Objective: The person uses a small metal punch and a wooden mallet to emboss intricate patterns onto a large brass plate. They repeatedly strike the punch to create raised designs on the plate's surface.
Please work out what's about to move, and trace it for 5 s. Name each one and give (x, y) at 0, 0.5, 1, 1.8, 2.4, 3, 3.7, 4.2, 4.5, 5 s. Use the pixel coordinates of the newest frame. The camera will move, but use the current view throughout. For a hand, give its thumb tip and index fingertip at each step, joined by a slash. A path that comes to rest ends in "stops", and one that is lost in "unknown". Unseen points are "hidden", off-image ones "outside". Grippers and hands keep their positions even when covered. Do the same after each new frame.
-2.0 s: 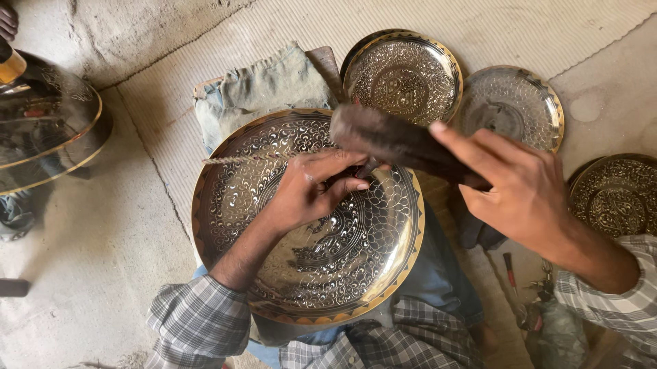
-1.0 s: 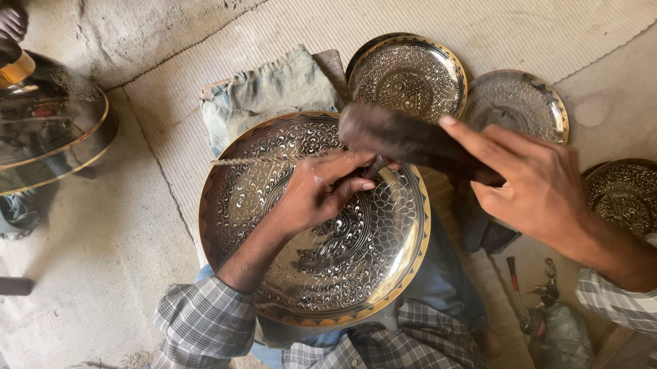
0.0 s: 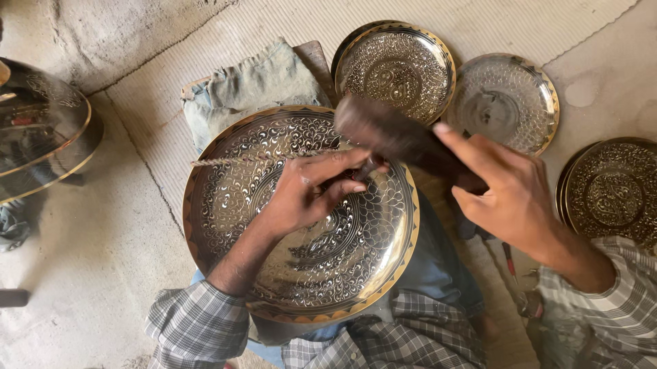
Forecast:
dark wooden mallet: (409, 142) (416, 133) (445, 102) (460, 114) (463, 210) (526, 159) (383, 187) (388, 146) (386, 183) (392, 138)
small metal punch: (366, 168) (367, 163) (367, 162) (369, 165) (337, 214) (350, 220) (346, 222) (345, 219) (345, 224) (343, 219)
left hand: (365, 190)/(375, 150) (365, 187)/(372, 144) (364, 182)/(370, 144) (362, 187)/(369, 150) (347, 228)/(336, 196) (357, 237)/(348, 206) (357, 234)/(343, 211) (353, 235)/(342, 210) (352, 235)/(343, 210) (348, 232)/(340, 207)
right hand: (457, 181)/(451, 127) (456, 174)/(446, 115) (455, 177)/(455, 107) (464, 179)/(472, 100) (413, 247)/(431, 218) (478, 197)/(494, 170) (446, 203)/(401, 154) (438, 195)/(395, 146) (447, 193)/(402, 143) (444, 190)/(400, 144)

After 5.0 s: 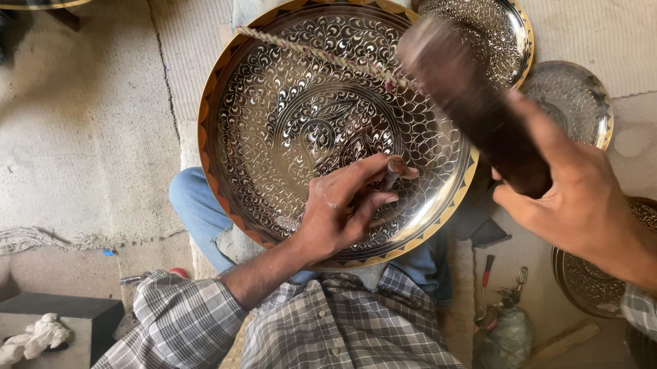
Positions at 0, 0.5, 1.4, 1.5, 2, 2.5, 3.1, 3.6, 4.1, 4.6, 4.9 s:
dark wooden mallet: (477, 108) (446, 150) (563, 171) (585, 157) (585, 112) (537, 157) (527, 268) (534, 215) (499, 239) (484, 235) (443, 227)
small metal punch: (391, 175) (392, 178) (170, 71) (181, 59) (222, 28) (231, 11) (284, 154) (296, 187) (323, 193) (339, 202) (344, 207)
large engraved brass plate: (338, 133) (338, 133) (338, 133) (338, 133) (353, 139) (349, 136) (362, 142) stops
left hand: (387, 192)/(397, 161) (390, 194)/(397, 160) (184, 86)/(158, 43) (194, 70)/(173, 21) (235, 59)/(226, 1) (241, 46)/outside (291, 155)/(295, 138) (304, 190)/(305, 172) (326, 214)/(333, 172) (338, 220)/(350, 189) (338, 223)/(355, 198)
right hand: (502, 187)/(490, 116) (499, 181)/(492, 114) (464, 211)/(490, 190) (476, 201)/(511, 176) (478, 181)/(517, 151) (448, 216)/(475, 203) (441, 254)/(463, 243) (442, 238)/(461, 229) (428, 250)/(451, 232) (459, 274)/(501, 234) (466, 266)/(501, 232)

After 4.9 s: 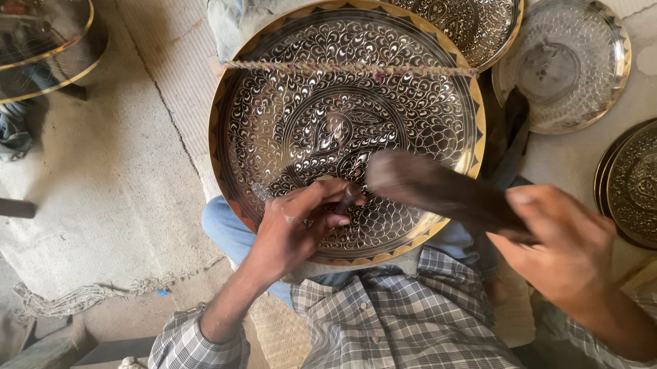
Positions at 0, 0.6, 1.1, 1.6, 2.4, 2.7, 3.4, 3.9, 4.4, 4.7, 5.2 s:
dark wooden mallet: (450, 196) (441, 180) (438, 187) (429, 191) (427, 188) (429, 194) (471, 159) (427, 189) (453, 167) (432, 190) (459, 170)
left hand: (346, 218)/(354, 189) (345, 215)/(353, 186) (346, 215)/(357, 185) (345, 217)/(355, 190) (344, 212)/(355, 190) (346, 207)/(356, 184) (350, 209)/(357, 183) (350, 208)/(356, 187) (351, 208)/(358, 182) (348, 206)/(358, 179) (352, 209)/(364, 180)
right hand: (484, 229)/(508, 187) (477, 230)/(451, 180) (475, 225)/(463, 169) (475, 227)/(458, 166) (479, 217)/(461, 166) (479, 225)/(453, 176) (479, 216)/(492, 155) (471, 215)/(461, 163) (480, 217)/(476, 155) (479, 219)/(469, 164) (477, 222)/(470, 165)

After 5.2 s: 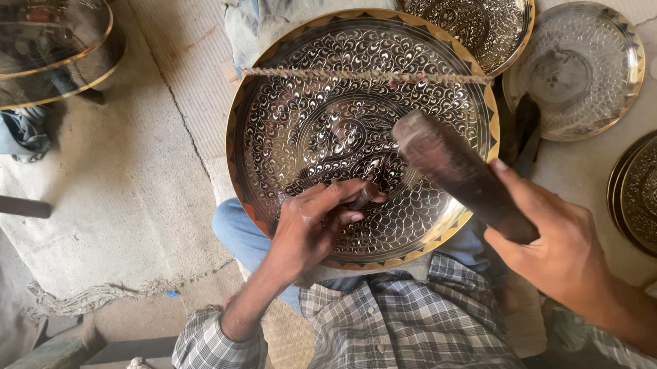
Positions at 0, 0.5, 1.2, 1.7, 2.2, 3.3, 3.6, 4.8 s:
dark wooden mallet: (466, 176) (454, 188) (453, 183) (437, 190) (454, 166) (440, 200) (575, 192) (595, 164)
small metal punch: (362, 199) (346, 196) (363, 206) (358, 205) (360, 202) (359, 210) (281, 191) (345, 138)
left hand: (359, 213)/(370, 185) (351, 212)/(354, 180) (358, 222)/(366, 195) (354, 214)/(361, 189) (358, 215)/(363, 190) (361, 219)/(366, 192) (299, 204)/(279, 174) (359, 156)/(340, 120)
right hand: (485, 228)/(477, 172) (496, 229)/(485, 172) (484, 228)/(480, 164) (493, 226)/(472, 169) (488, 226)/(470, 167) (490, 232)/(474, 171) (500, 217)/(543, 182) (505, 213)/(524, 201)

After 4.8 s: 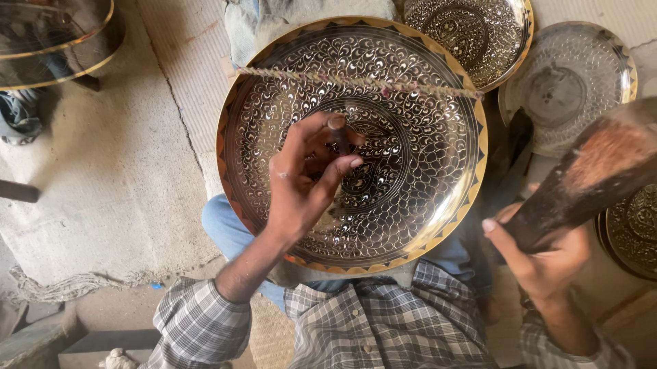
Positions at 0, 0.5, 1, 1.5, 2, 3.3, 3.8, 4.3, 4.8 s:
dark wooden mallet: (580, 179) (593, 108) (599, 121) (429, 126) (438, 90) (411, 87) (425, 63) (396, 118) (402, 82)
small metal punch: (340, 138) (347, 150) (349, 147) (352, 153) (351, 146) (348, 146) (345, 147) (348, 155) (339, 147)
left hand: (353, 156)/(336, 120) (353, 160)/(349, 128) (355, 163)/(349, 130) (361, 166)/(352, 139) (355, 160)/(349, 128) (352, 162)/(340, 129) (349, 159)/(339, 131) (355, 161)/(342, 139) (348, 159)/(336, 128)
right hand: (492, 223)/(511, 212) (519, 182)/(531, 179) (537, 170)/(551, 171) (510, 159)/(471, 85) (492, 144)/(461, 68) (470, 136)/(425, 63) (473, 134)/(413, 62) (474, 134)/(418, 64) (475, 129)/(420, 62)

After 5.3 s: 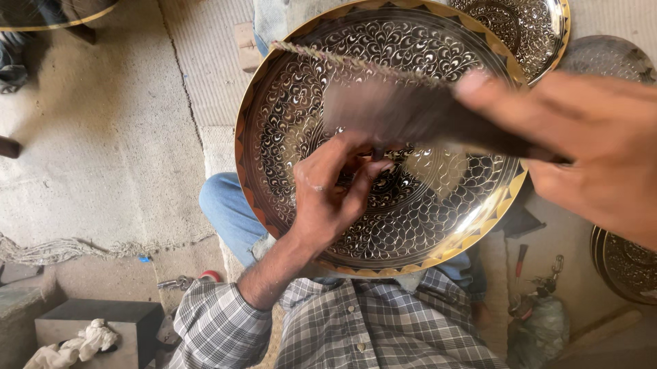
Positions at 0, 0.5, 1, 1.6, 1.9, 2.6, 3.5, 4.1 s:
dark wooden mallet: (443, 120) (449, 125) (527, 123) (504, 139) (591, 117) (568, 252) (578, 208) outside
small metal punch: (378, 153) (377, 153) (402, 150) (411, 153) (419, 156) hidden (406, 159) (412, 172)
left hand: (380, 158)/(377, 134) (382, 159)/(377, 133) (395, 168)/(399, 130) (396, 171)/(410, 132) (393, 175)/(416, 142) (382, 328)/(418, 349) (409, 174)/(414, 142) (405, 187)/(413, 156)
right hand: (521, 145)/(488, 70) (526, 157)/(472, 89) (572, 177)/(593, 130) (546, 191)/(543, 120) (549, 189)/(568, 127) (472, 233)/(549, 217) (487, 231)/(529, 207) (619, 218)/(633, 200)

